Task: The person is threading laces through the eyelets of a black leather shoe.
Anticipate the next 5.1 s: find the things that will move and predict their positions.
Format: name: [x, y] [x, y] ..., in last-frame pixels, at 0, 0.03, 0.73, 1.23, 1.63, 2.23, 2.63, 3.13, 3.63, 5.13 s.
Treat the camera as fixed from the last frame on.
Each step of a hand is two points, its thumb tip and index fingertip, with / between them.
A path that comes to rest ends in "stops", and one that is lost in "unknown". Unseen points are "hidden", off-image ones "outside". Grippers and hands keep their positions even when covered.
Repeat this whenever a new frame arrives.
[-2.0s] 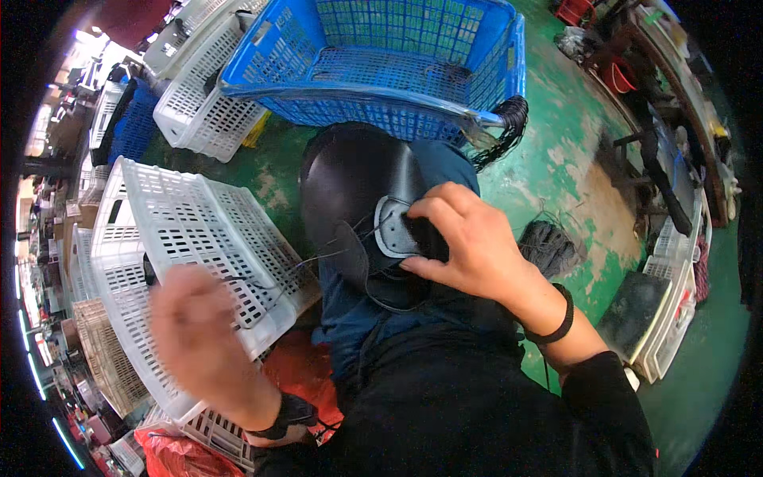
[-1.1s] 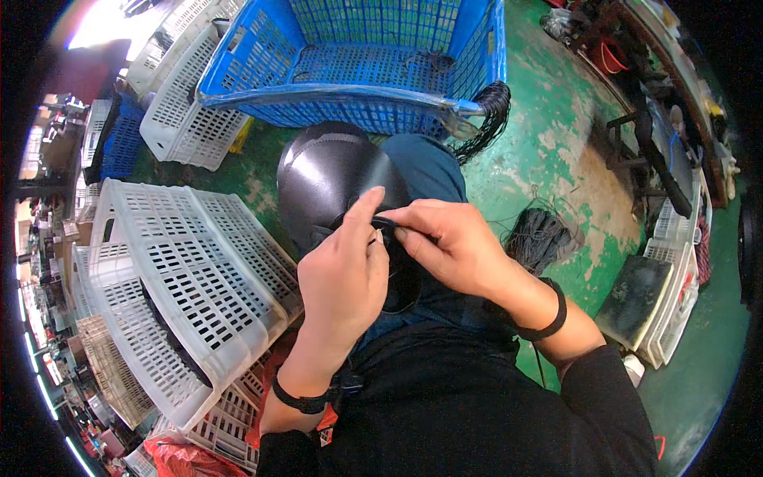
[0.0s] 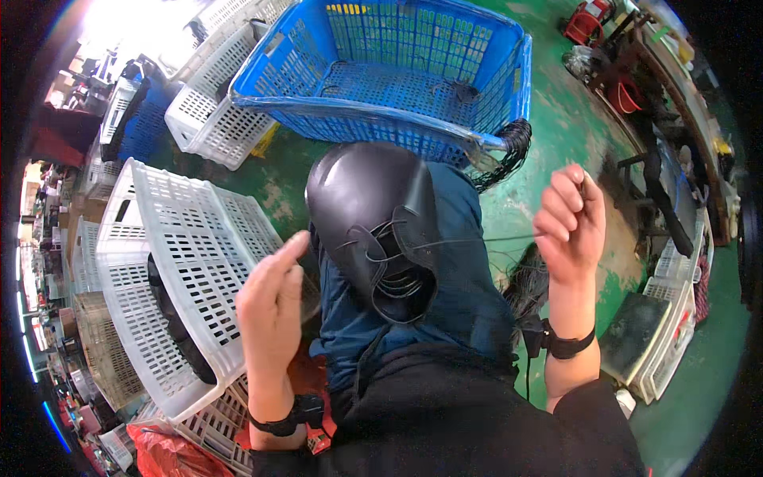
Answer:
black leather shoe upper: [373, 221] [373, 221] [374, 211] [375, 213] [374, 224] [371, 218] [362, 214] [363, 212] [372, 229] [394, 250]
thin black shoelace: [423, 244] [417, 248] [411, 239] [409, 243] [428, 228] [362, 238] [349, 243] [349, 242] [350, 265] [384, 250]
left hand: [293, 265]/[297, 232] [291, 266]/[294, 232] [398, 254]/[396, 249] [396, 255]/[396, 250] [365, 273]/[345, 247] [353, 267]/[350, 259] [351, 264]/[357, 252] [349, 253]/[356, 247] [220, 258]/[234, 263] [372, 212]/[396, 218]
right hand: [582, 173]/[574, 174] [570, 176]/[559, 179] [423, 245]/[419, 250] [420, 243]/[416, 248] [519, 188]/[509, 191] [387, 271]/[360, 245] [379, 260]/[348, 207] [377, 269]/[350, 224] [425, 269]/[409, 199] [432, 198]/[415, 154]

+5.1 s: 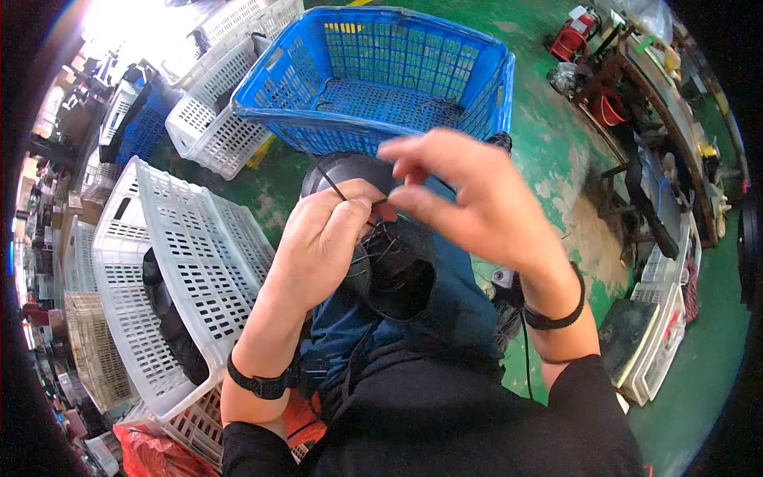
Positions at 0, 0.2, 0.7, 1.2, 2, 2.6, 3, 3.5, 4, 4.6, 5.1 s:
black leather shoe upper: [379, 238] [379, 238] [379, 238] [379, 238] [379, 238] [379, 238] [379, 238] [362, 224] [72, 255] [163, 302] hidden
thin black shoelace: [370, 233] [370, 217] [372, 272] [377, 254] [362, 234] [362, 236] [372, 249] [379, 232] hidden hidden hidden
left hand: [359, 202]/[380, 210] [352, 204]/[376, 217] [376, 226]/[401, 200] [312, 289]/[329, 266] [366, 253]/[345, 258] [338, 254]/[341, 251] [333, 272]/[336, 278] [305, 283]/[317, 291] [106, 285]/[86, 263] [181, 245]/[184, 234] [121, 268]/[119, 255]
right hand: [409, 182]/[396, 147] [405, 206]/[405, 191] [402, 189]/[384, 178] [437, 222]/[435, 222] [393, 242]/[367, 237] [383, 235]/[386, 222] [400, 234]/[401, 236] [428, 257]/[417, 213] [319, 271]/[336, 113] [524, 225]/[518, 210] [518, 169]/[517, 163]

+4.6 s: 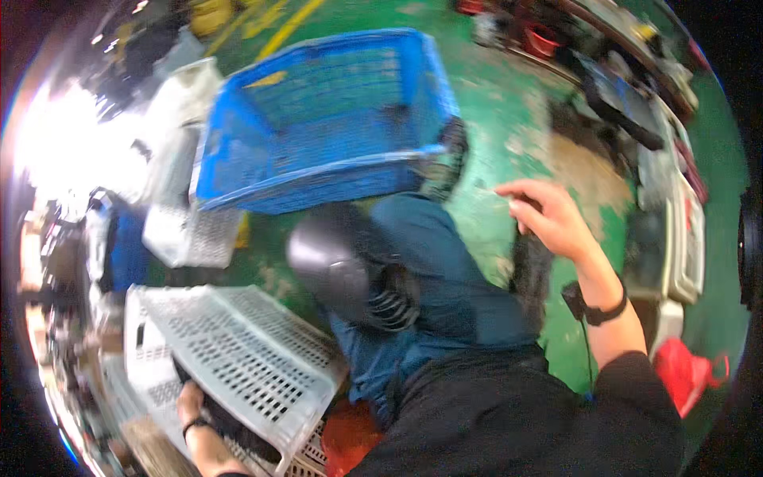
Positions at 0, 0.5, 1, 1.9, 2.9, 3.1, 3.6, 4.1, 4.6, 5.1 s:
black leather shoe upper: [209, 405] hidden hidden [198, 423] hidden hidden hidden hidden hidden hidden
black leather shoe upper: [346, 262] [346, 262] [346, 262] [346, 262] [348, 266] [339, 260] [343, 259] [339, 248] [335, 268] [331, 280]
thin black shoelace: hidden hidden hidden hidden [415, 275] [409, 246] [369, 252] [374, 246] [344, 285] [334, 285]
left hand: [202, 349]/[201, 337] [158, 391]/[150, 379] [375, 318]/[329, 244] [433, 308]/[417, 314] [388, 322]/[369, 275] [387, 288]/[373, 268] [361, 281]/[357, 272] [374, 261]/[367, 258] [331, 290]/[327, 287] [319, 300]/[331, 291]
right hand: [507, 209]/[495, 196] [480, 148]/[476, 142] [434, 217]/[434, 206] [421, 294]/[405, 283] [419, 266]/[432, 278] [409, 238]/[420, 249] [375, 249]/[384, 249] [378, 247]/[389, 243] [359, 283]/[357, 275] [349, 284]/[356, 279]

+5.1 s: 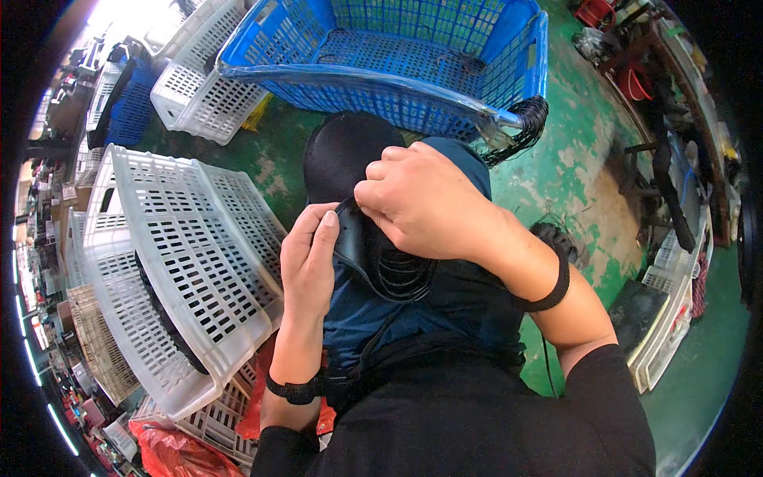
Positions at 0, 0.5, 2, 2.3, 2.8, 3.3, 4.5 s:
black leather shoe upper: [352, 197] [361, 191] [382, 216] [382, 216] [373, 197] [361, 192] [378, 193]
thin black shoelace: [356, 205] [370, 204] [628, 256] hidden [450, 195] [394, 216] [417, 198]
left hand: [330, 214]/[346, 210] [343, 200]/[343, 200] unknown
right hand: [374, 210]/[385, 208] [389, 199]/[386, 176] [702, 99]/[689, 88] unknown

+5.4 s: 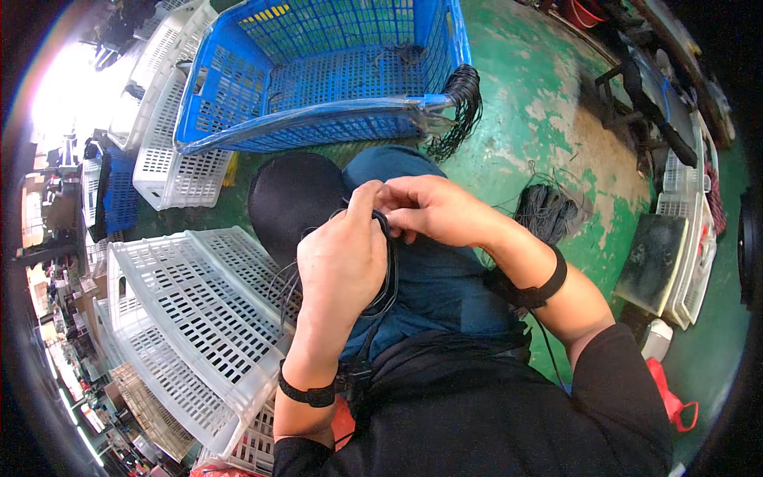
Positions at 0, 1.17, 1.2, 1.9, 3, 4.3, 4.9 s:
black leather shoe upper: [312, 215] [311, 199] [311, 199] [309, 194] [310, 229] [317, 226] [320, 244]
thin black shoelace: [379, 215] [368, 196] [368, 196] [372, 199] [314, 236] [333, 249] [319, 240]
left hand: [373, 222]/[376, 189] [365, 217]/[360, 215] [364, 216]/[359, 215] [373, 223]/[357, 204] [309, 259]/[312, 254] [298, 305]/[275, 274] [273, 263]/[254, 224]
right hand: [382, 214]/[378, 220] [382, 203]/[387, 209] [382, 203]/[388, 209] [392, 185]/[391, 190] [335, 255]/[336, 249] [398, 232]/[362, 191] [356, 151]/[322, 152]

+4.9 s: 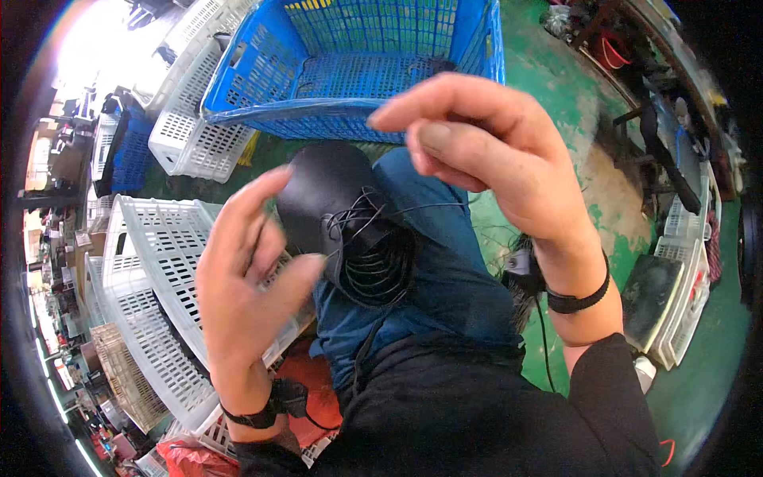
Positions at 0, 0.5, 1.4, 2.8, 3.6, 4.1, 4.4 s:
thin black shoelace: [364, 215] [329, 154] [354, 205] hidden hidden [354, 219] [341, 222]
left hand: [298, 237]/[284, 195] [316, 132]/[345, 150] [338, 190]/[362, 167] [343, 208]/[327, 213] [286, 213]/[293, 206] [317, 246]/[319, 250] [277, 270]/[293, 272]
right hand: [418, 136]/[381, 132] [356, 127]/[346, 101] [365, 170]/[342, 157] [358, 201]/[346, 194] [328, 184]/[328, 184] [371, 215]/[373, 206] [384, 242]/[376, 192]

